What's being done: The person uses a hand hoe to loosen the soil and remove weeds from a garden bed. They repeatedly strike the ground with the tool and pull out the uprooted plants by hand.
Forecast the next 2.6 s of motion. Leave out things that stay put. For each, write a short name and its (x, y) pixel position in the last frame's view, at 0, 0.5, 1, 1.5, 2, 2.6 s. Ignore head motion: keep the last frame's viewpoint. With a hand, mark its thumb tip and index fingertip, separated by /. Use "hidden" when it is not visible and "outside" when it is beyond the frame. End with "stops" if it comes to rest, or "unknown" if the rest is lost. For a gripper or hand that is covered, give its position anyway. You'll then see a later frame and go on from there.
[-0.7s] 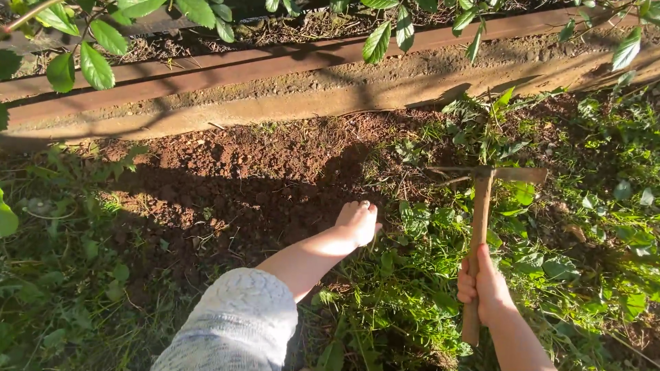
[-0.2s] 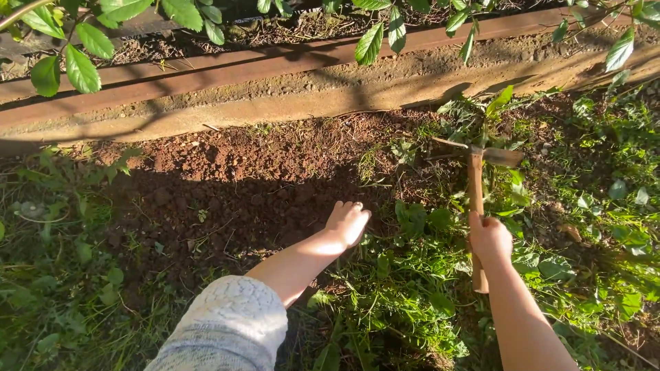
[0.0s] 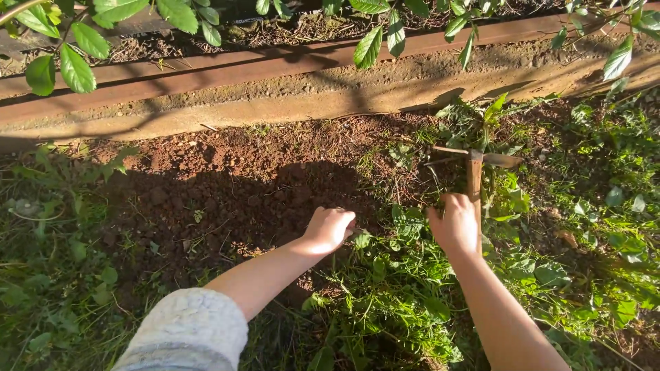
small thin weed stem: hidden (281, 239) (264, 239) (253, 240) (247, 243) (243, 242)
left hand: (349, 231)/(348, 226) (281, 248)/(279, 243) (264, 248)/(263, 243) (253, 247)/(252, 244) (248, 249)/(245, 247) (245, 249)/(242, 244)
right hand: (431, 208)/(447, 200) (384, 196)/(407, 176) (394, 197)/(434, 174) (388, 202)/(394, 192) (367, 191)/(368, 176) (423, 191)/(434, 190)

